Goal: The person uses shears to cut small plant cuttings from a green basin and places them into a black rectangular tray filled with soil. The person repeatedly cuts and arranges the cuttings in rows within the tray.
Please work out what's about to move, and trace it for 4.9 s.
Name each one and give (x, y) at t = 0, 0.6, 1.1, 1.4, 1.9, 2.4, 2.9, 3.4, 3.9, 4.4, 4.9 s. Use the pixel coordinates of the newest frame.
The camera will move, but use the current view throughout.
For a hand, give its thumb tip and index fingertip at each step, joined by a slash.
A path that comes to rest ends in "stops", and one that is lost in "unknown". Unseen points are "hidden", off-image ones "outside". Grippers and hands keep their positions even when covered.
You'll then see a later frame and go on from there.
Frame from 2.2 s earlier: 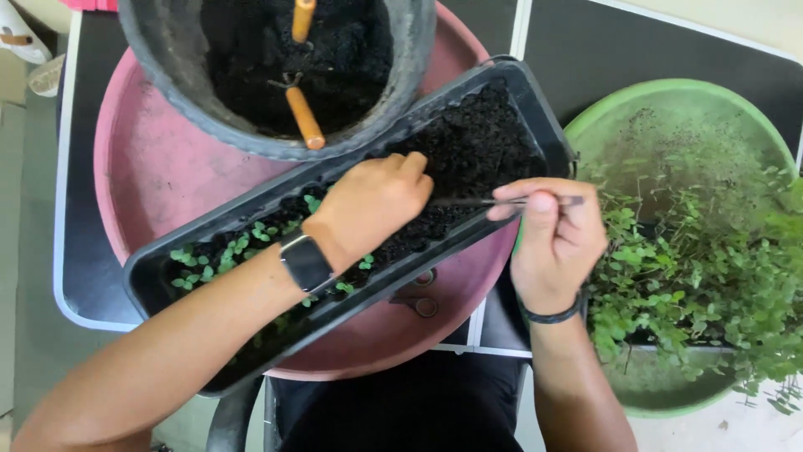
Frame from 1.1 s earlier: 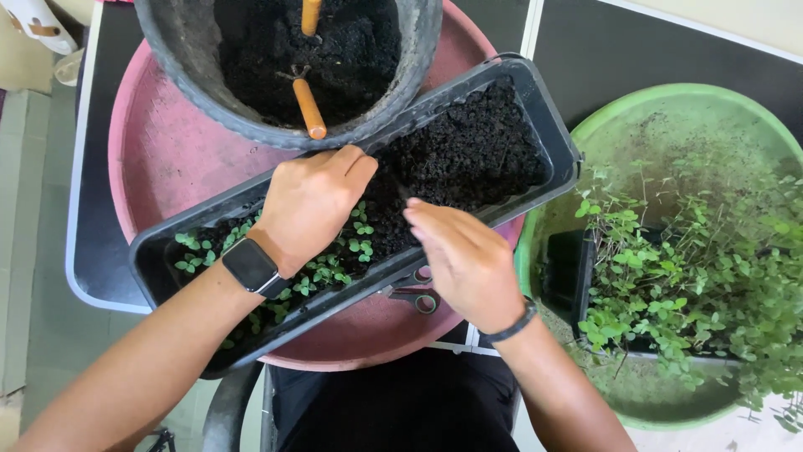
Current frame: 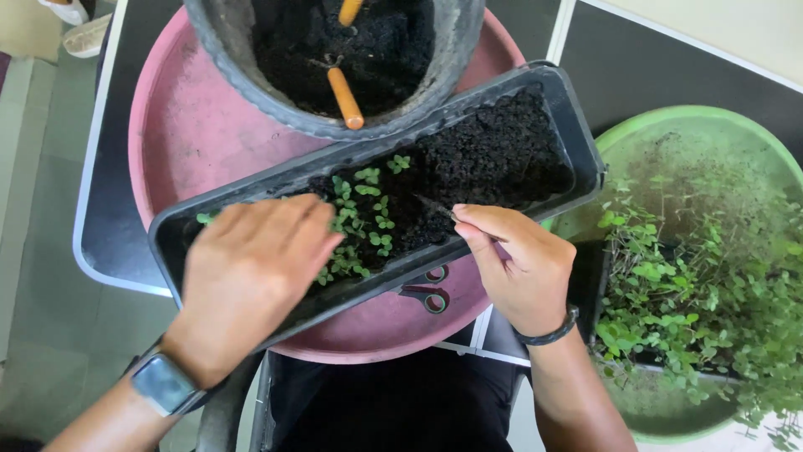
thin metal tweezers: (462, 218) (452, 197) (420, 194) (450, 199) (448, 184) (421, 164) (426, 171) (410, 168) (426, 170) (444, 172) (432, 182)
left hand: (341, 234)/(329, 216) (211, 212)/(195, 203) (204, 212)/(195, 201) stops
right hand: (461, 223)/(460, 217) (465, 207)/(458, 204) (423, 214)/(417, 208) (463, 204)/(460, 199) (435, 179)/(436, 186) (412, 158)/(412, 171) (418, 164)/(418, 172) (414, 168)/(410, 167) (376, 168)/(378, 173) (455, 164)/(448, 165) (443, 179)/(437, 180)

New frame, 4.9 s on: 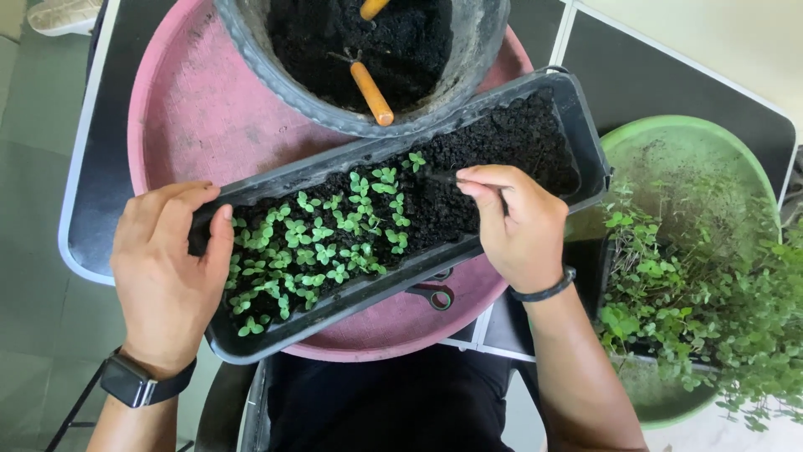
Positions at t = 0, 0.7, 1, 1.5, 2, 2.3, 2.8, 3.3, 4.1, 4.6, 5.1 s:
thin metal tweezers: (462, 180) (450, 195) (455, 191) (464, 193) (428, 184) (421, 185) (423, 188) (424, 185) hidden hidden hidden
left hand: (221, 205)/(214, 194) (220, 204)/(215, 193) (220, 205)/(214, 194) (216, 207)/(211, 193) (216, 205)/(213, 194) (215, 206)/(212, 192) (215, 207)/(212, 194) (215, 206)/(212, 195) (202, 199)/(210, 193) stops
right hand: (473, 177)/(466, 178) (465, 193)/(457, 191) (470, 190)/(465, 190) (480, 192)/(474, 194) (439, 185)/(435, 184) (424, 188)/(425, 188) (422, 190)/(425, 189) (437, 185)/(432, 191) (430, 192)/(425, 199) (441, 184)/(438, 194) (447, 184)/(439, 192)

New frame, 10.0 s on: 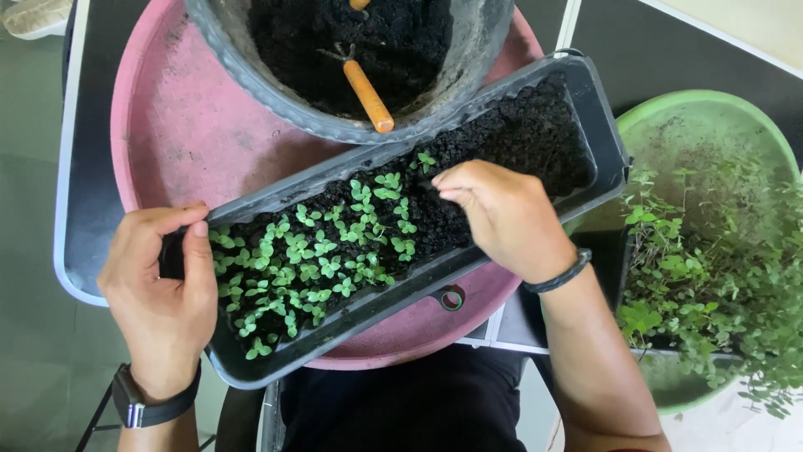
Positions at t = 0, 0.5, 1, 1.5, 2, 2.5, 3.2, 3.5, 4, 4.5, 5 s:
thin metal tweezers: (432, 186) (454, 184) (477, 183) stops
black-handled scissors: (444, 295) (444, 295) (444, 295) (424, 291) (578, 390) (764, 396) (791, 357) (783, 351) outside outside outside
black rectangular tray of soil: (394, 220) (392, 218) (388, 211) (396, 201) stops
left hand: (194, 220)/(200, 217) (194, 221)/(199, 218) (192, 225)/(199, 218) (345, 296)/(321, 280) (496, 334)/(501, 305) (653, 269)/(622, 230) (641, 340)/(637, 315) (610, 353)/(623, 333) (648, 359)/(653, 332) (654, 334)/(663, 319) (653, 308)/(684, 269)
right hand: (447, 188)/(445, 194) (436, 189)/(431, 193) (545, 219)/(550, 203) (454, 290)/(445, 285) (609, 403)/(597, 386) (755, 444)/(795, 411) (795, 411)/outside (788, 408)/outside outside (775, 399)/(789, 363) outside

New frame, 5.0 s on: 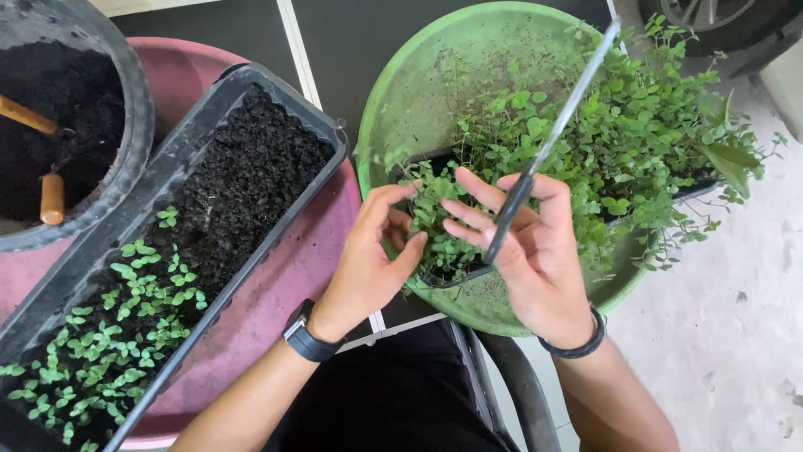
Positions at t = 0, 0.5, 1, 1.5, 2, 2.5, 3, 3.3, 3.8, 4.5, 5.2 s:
black-handled scissors: (533, 169) (546, 208) (489, 176) (514, 180) (524, 181) (538, 181) (552, 190) (555, 196) (551, 203) (484, 254) (479, 249)
small green plant cutting: hidden hidden hidden hidden hidden hidden hidden (430, 198) (410, 219) (369, 212) (371, 209)
left hand: (421, 236)/(420, 188) (391, 229)/(404, 195) (404, 243)/(407, 194) (398, 223)/(388, 212) (412, 217)/(409, 214) (391, 220)/(390, 214) (426, 216)/(417, 216) (427, 213)/(421, 208) (418, 228)/(420, 225) (394, 220)/(384, 197) (396, 222)/(382, 189)
right hand: (494, 238)/(500, 193) (480, 262)/(492, 219) (448, 245)/(440, 192) (463, 241)/(467, 190) (479, 239)/(482, 189) (491, 240)/(495, 191) (498, 249)/(502, 199) (503, 252)/(507, 205) (499, 267)/(500, 216) (537, 297)/(521, 242) (530, 288)/(513, 247)

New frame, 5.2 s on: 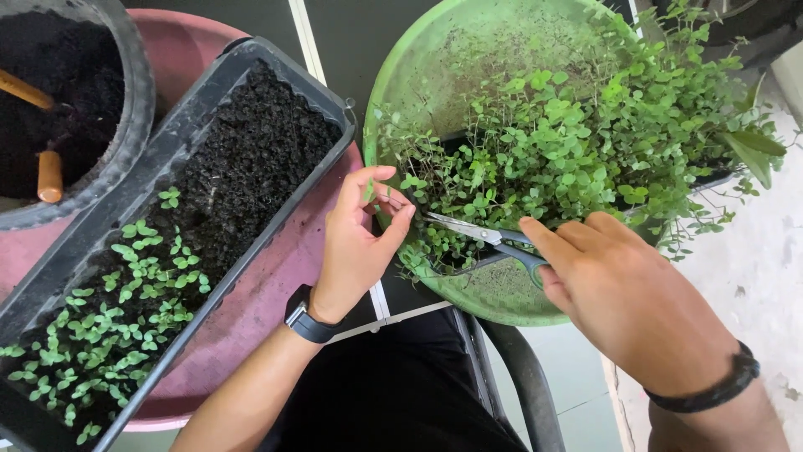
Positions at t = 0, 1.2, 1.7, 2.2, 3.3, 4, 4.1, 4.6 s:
black-handled scissors: (492, 236) (484, 228) (276, 337) (252, 324) (225, 326) stops
small green plant cutting: (381, 193) (323, 211) outside (58, 331) (223, 210) (190, 219) (191, 218) (197, 210)
black rectangular tray of soil: (161, 240) (161, 240) (161, 240) (161, 240) (161, 240) (200, 253) stops
left hand: (407, 208)/(394, 173) (362, 211)/(338, 179) (35, 343)/outside (117, 315)/(39, 275) outside (12, 404)/outside stops
right hand: (544, 276)/(527, 235) (541, 269)/(521, 221) (314, 329)/(289, 318) (277, 319)/(264, 311) (228, 212)/(211, 213) (198, 213)/(188, 217) (205, 208)/(192, 218) (198, 215)/(205, 210)

